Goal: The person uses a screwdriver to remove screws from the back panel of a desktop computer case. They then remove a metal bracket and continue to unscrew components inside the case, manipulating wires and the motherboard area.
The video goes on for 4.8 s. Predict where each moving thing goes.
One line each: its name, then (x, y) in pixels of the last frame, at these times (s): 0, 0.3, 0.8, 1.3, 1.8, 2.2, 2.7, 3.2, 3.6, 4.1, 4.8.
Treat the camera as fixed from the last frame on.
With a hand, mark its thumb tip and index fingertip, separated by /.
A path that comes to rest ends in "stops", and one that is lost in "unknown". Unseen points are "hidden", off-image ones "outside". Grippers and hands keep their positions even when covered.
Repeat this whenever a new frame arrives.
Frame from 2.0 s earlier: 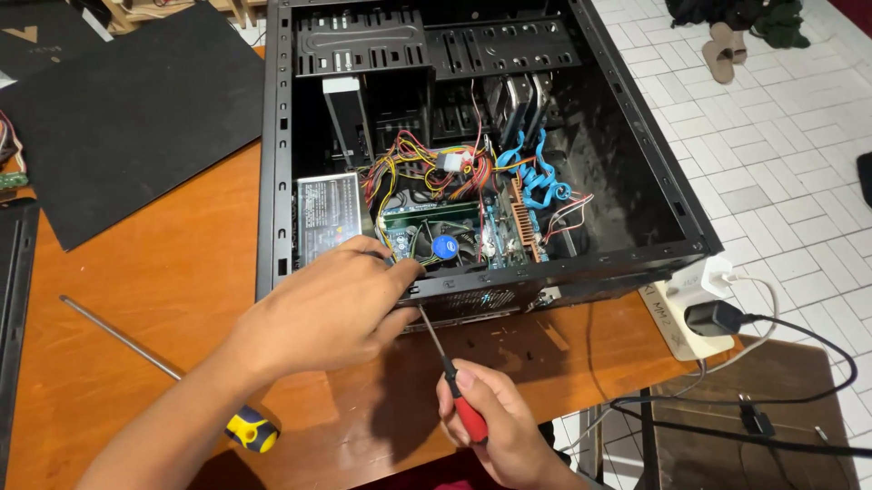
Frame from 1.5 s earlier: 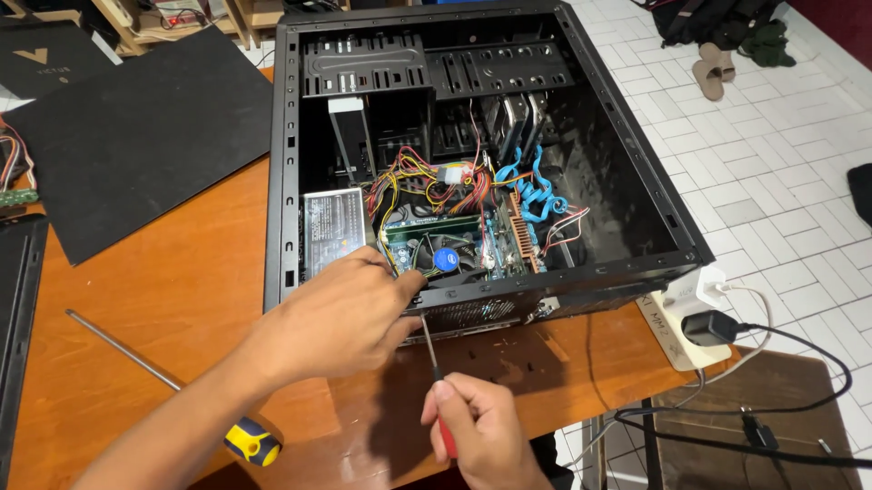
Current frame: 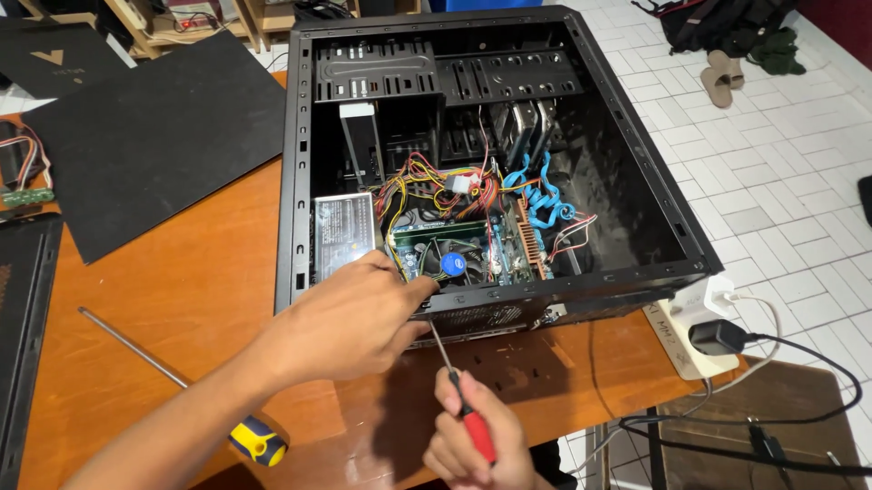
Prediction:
right hand: (463, 377)/(452, 410) (435, 384)/(439, 416) (468, 388)/(424, 399) (443, 401)/(422, 395) (452, 386)/(434, 402) (452, 390)/(453, 356) (465, 399)/(422, 386) (444, 401)/(448, 356) (449, 407)/(438, 425) (425, 397)/(453, 406) (438, 407)/(460, 411)

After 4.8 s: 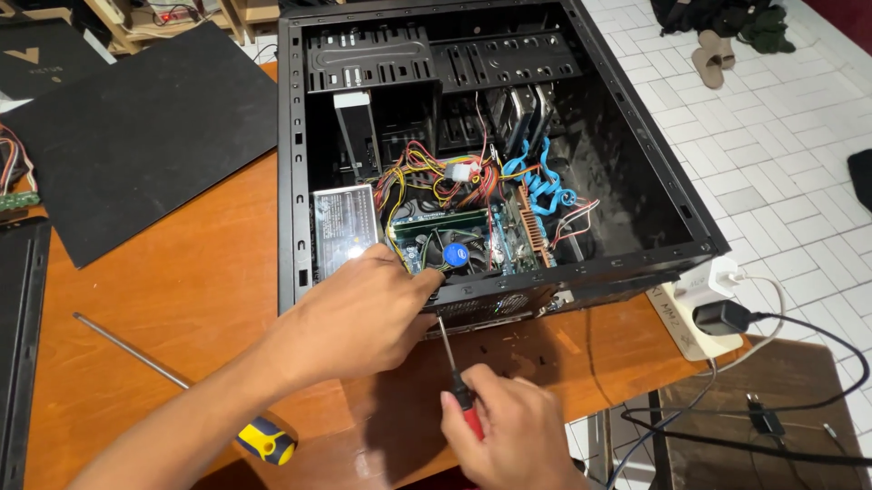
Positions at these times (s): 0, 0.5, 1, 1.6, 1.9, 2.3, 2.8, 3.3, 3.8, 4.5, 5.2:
red-handled screwdriver: (459, 385) (474, 383) (472, 384) (479, 362) (476, 367) (468, 377) (446, 399) (446, 394) (472, 404) (548, 203) (640, 66)
black case fan: hidden hidden hidden hidden hidden hidden (433, 279) (474, 264) (454, 235) (477, 210) (510, 79)
left hand: (436, 319)/(411, 315) (437, 320)/(411, 312) (438, 320)/(410, 310) (407, 316)/(409, 311) (414, 317)/(411, 310) (411, 316)/(411, 309) (463, 300)/(406, 304) (452, 274)/(435, 281) (470, 194)/(432, 219) (504, 161)/(459, 150) (433, 145)/(425, 173)
right hand: (447, 400)/(469, 403) (482, 390)/(454, 399) (469, 399)/(460, 404) (437, 319)/(449, 321) (441, 320)/(448, 317) (432, 341)/(440, 330) (451, 388)/(425, 366) (448, 387)/(422, 365) (449, 387)/(444, 379) (479, 205)/(488, 172) (562, 57)/(569, 26)

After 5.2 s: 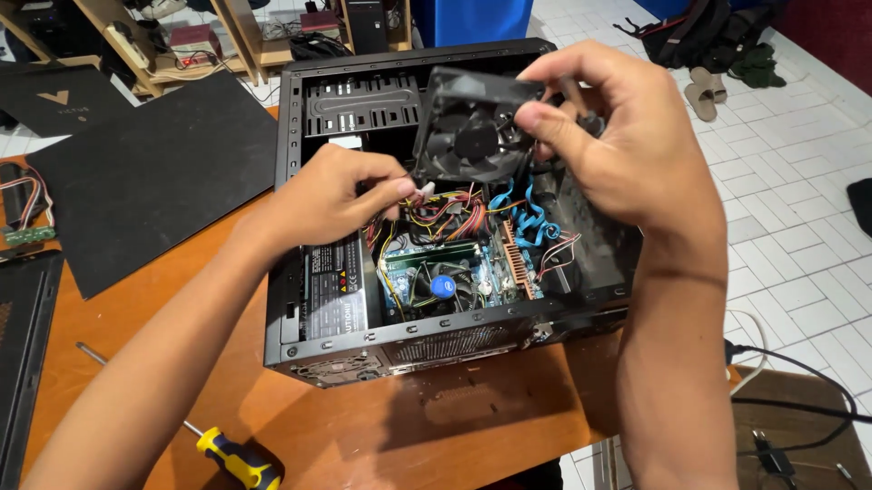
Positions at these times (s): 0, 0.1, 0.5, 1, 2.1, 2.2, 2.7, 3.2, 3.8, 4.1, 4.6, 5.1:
red-handled screwdriver: (589, 120) (580, 125) (562, 153) (544, 216) (500, 279) stops
black case fan: (476, 131) (473, 141) (471, 188) (470, 248) (453, 302) (453, 303) (453, 303) hidden hidden hidden hidden hidden
left hand: (412, 186)/(406, 211) (408, 196)/(401, 215) (416, 239)/(422, 243) (393, 268)/(422, 290) (441, 325)/(444, 318) (441, 325)/(444, 318) (448, 329)/(447, 319) (456, 333)/(444, 319) (455, 343)/(453, 312) (456, 341)/(453, 313) (438, 351)/(436, 324) (437, 349)/(435, 326)
right hand: (520, 113)/(525, 86) (514, 124)/(518, 102) (508, 159)/(490, 152) (504, 224)/(491, 231) (464, 299)/(471, 313) (464, 312)/(468, 316) (466, 316)/(464, 316) stops

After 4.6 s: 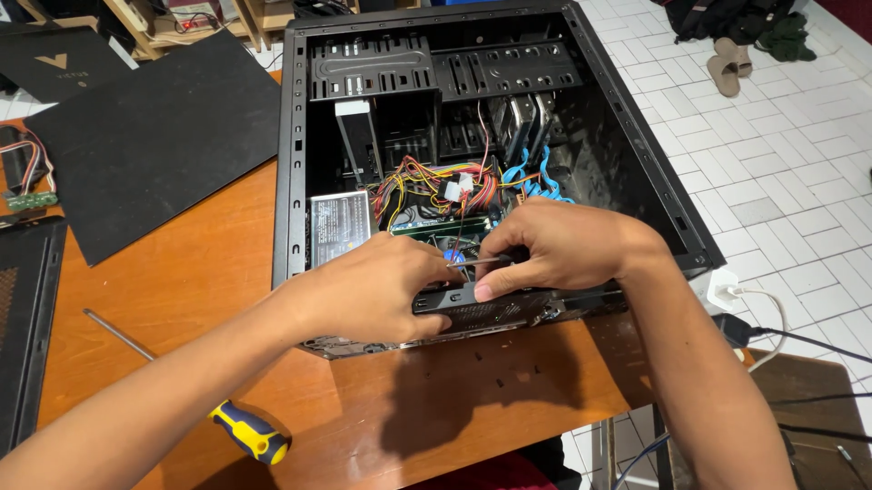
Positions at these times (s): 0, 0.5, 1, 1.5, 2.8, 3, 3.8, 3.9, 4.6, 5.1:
red-handled screwdriver: (516, 255) (515, 255) (515, 256) (612, 255) (556, 368) (538, 358) (540, 351) (542, 352) (533, 354) (524, 347)
small black screw: hidden hidden hidden hidden (514, 328) (501, 316) (499, 311) (501, 312) (505, 309) (511, 308)
right hand: (473, 295)/(477, 292) (473, 296)/(479, 293) (472, 295)/(480, 293) (612, 258)/(569, 254) (515, 335)/(522, 331) (504, 323)/(507, 318) (501, 318)/(509, 312) (502, 317)/(514, 314) stops

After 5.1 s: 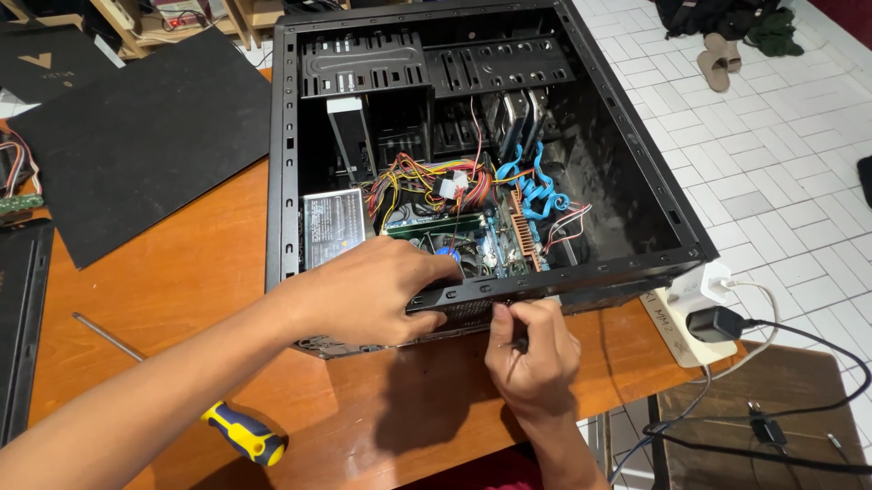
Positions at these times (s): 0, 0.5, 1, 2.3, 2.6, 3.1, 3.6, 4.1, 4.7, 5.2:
red-handled screwdriver: (520, 343) (525, 349) (550, 367) (538, 372) (529, 372) (547, 367) (522, 373) (519, 373) (523, 367) (513, 364)
left hand: (438, 318)/(436, 293) (437, 317)/(443, 292) (434, 318)/(479, 269) (433, 319)/(480, 269) (430, 318)/(480, 270) (440, 319)/(473, 276) stops
right hand: (501, 310)/(512, 315) (492, 315)/(507, 323) (535, 378)/(540, 329) (527, 380)/(541, 375) (523, 371)/(517, 374) (570, 366)/(551, 354) (512, 382)/(528, 379) (528, 372)/(520, 364) (522, 362)/(528, 367) (500, 351)/(511, 371)

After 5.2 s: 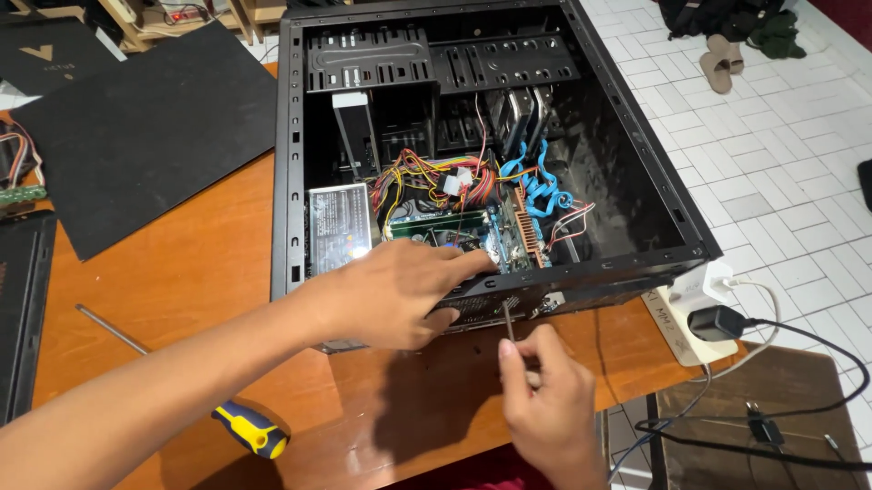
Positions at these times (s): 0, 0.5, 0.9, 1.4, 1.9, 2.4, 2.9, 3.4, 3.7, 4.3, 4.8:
red-handled screwdriver: (519, 361) (519, 370) (526, 367) (537, 362) (537, 368) (532, 370) (525, 370) (524, 376) (526, 374) (528, 368) (520, 373)
left hand: (450, 312)/(487, 273) (452, 314)/(487, 272) (452, 314)/(488, 268) (449, 313)/(491, 267) (460, 314)/(490, 268) (457, 320)/(490, 275) (458, 316)/(484, 279) (462, 314)/(485, 267) (463, 318)/(490, 268) (456, 317)/(467, 283) (456, 315)/(480, 271)
right hand: (506, 347)/(516, 367) (515, 342)/(509, 362) (534, 368)/(534, 373) (528, 372)/(552, 350) (527, 375)/(543, 365) (529, 382)/(532, 377) (507, 393)/(535, 363) (512, 389)/(536, 374) (516, 389)/(537, 373) (535, 380)/(536, 382) (502, 380)/(529, 374)

